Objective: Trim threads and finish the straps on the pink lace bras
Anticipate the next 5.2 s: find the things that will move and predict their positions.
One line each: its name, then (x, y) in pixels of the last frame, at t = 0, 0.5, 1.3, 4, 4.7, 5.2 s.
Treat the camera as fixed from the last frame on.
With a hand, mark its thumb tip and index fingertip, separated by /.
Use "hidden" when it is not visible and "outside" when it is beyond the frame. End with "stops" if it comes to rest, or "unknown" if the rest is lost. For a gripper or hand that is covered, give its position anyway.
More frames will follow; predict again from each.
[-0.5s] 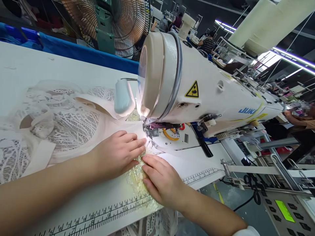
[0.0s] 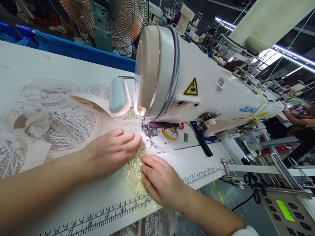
pale pink lace bra: (62, 130) (61, 135) (60, 130) hidden outside hidden
red and yellow handled scissors: (171, 132) (171, 132) (171, 132) (188, 165) (114, 151) (121, 226)
left hand: (133, 149)/(138, 152) (127, 153)/(138, 151) (128, 147)/(137, 146) unknown
right hand: (145, 180)/(139, 170) (145, 180)/(140, 169) (145, 181)/(139, 172) (183, 173)/(197, 174) (121, 160)/(125, 151) (131, 220)/(134, 228)

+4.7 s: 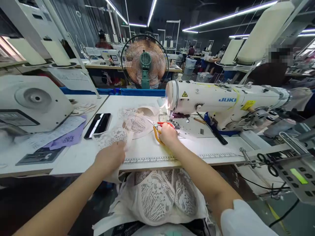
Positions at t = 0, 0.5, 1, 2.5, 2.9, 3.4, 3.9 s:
pale pink lace bra: (122, 133) (114, 136) (119, 152) (123, 160) (128, 157) (127, 161) (162, 200)
red and yellow handled scissors: (157, 127) (165, 129) (165, 129) (156, 177) (164, 146) (170, 145) (186, 176)
left hand: (125, 152)/(123, 151) (100, 149)/(98, 143) (116, 157)/(118, 147) unknown
right hand: (160, 133)/(162, 129) (167, 136)/(168, 133) (169, 130)/(170, 131) (161, 167)/(162, 171) (164, 153)/(167, 150) (160, 158)/(167, 152) (176, 188)/(180, 181)

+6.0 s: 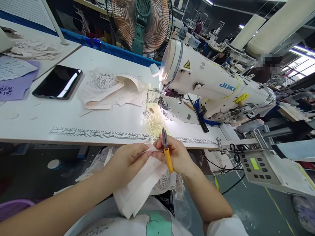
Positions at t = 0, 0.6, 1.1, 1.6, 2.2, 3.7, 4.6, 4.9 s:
pale pink lace bra: (138, 184) (134, 173) (131, 173) (147, 173) (135, 196) (145, 201) (146, 183) (142, 178)
red and yellow handled scissors: (166, 149) (164, 140) (158, 147) (177, 148) (159, 150) (189, 186) (179, 167) (177, 162)
right hand: (150, 157)/(159, 152) (148, 146)/(155, 142) (146, 153)/(154, 147) (165, 150)/(170, 148) (149, 160)/(154, 152) (200, 225)/(186, 193) (176, 183)/(183, 174) (170, 172)/(184, 171)

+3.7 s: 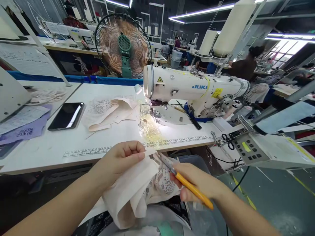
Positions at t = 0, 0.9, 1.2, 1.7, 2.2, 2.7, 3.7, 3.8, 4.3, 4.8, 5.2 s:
pale pink lace bra: (135, 187) (139, 177) (136, 174) (131, 176) (123, 168) (124, 164) (128, 163) (129, 162) (134, 157) (130, 162) (129, 163)
red and yellow handled scissors: (176, 174) (170, 162) (169, 159) (156, 147) (137, 145) (140, 149) (141, 163) (143, 163) (150, 154) (145, 162) (146, 161)
left hand: (149, 154)/(143, 158) (154, 146)/(148, 152) (153, 145)/(147, 152) (145, 154)/(142, 159) (125, 149)/(127, 152) (122, 147)/(128, 149) (120, 160)/(130, 154) (121, 160)/(130, 153) (123, 159)/(130, 147) (122, 158)/(131, 153) (122, 158)/(130, 152)
right hand: (180, 198)/(179, 183) (165, 174)/(177, 169) (163, 168)/(178, 167) (145, 158)/(153, 154) (142, 147)/(144, 145) (146, 145)/(145, 147) (145, 152)/(145, 157) (146, 153)/(146, 156) (155, 146)/(152, 148) (149, 153)/(145, 152) (150, 152)/(146, 153)

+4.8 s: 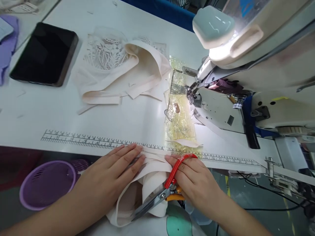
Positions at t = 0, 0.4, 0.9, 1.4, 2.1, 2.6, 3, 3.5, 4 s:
left hand: (130, 173)/(145, 162) (131, 174)/(145, 161) (133, 173)/(147, 159) (137, 173)/(148, 160) (133, 171)/(146, 158) (136, 175)/(146, 161) (136, 175)/(145, 162) (130, 175)/(144, 161) (129, 177)/(148, 161)
right hand: (175, 176)/(167, 168) (177, 174)/(167, 167) (175, 174)/(169, 169) (178, 171)/(173, 170) (179, 174)/(169, 167) (177, 175)/(167, 165) (177, 175)/(167, 167) (175, 175)/(167, 167) (176, 173)/(174, 173)

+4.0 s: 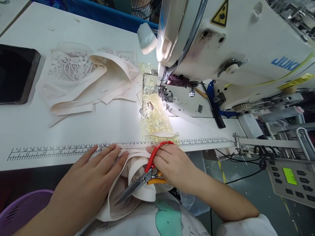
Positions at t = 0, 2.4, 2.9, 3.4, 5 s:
pale pink lace bra: (130, 180) (142, 190) (137, 188) stops
pale pink lace bra: (91, 80) (91, 80) (98, 83) (91, 102) (146, 204)
red and yellow handled scissors: (147, 176) hidden hidden (164, 147) outside
left hand: (109, 174)/(128, 158) (97, 234)/(114, 215) (68, 36)/(71, 40) (70, 57)/(61, 57) (168, 216)/(161, 208)

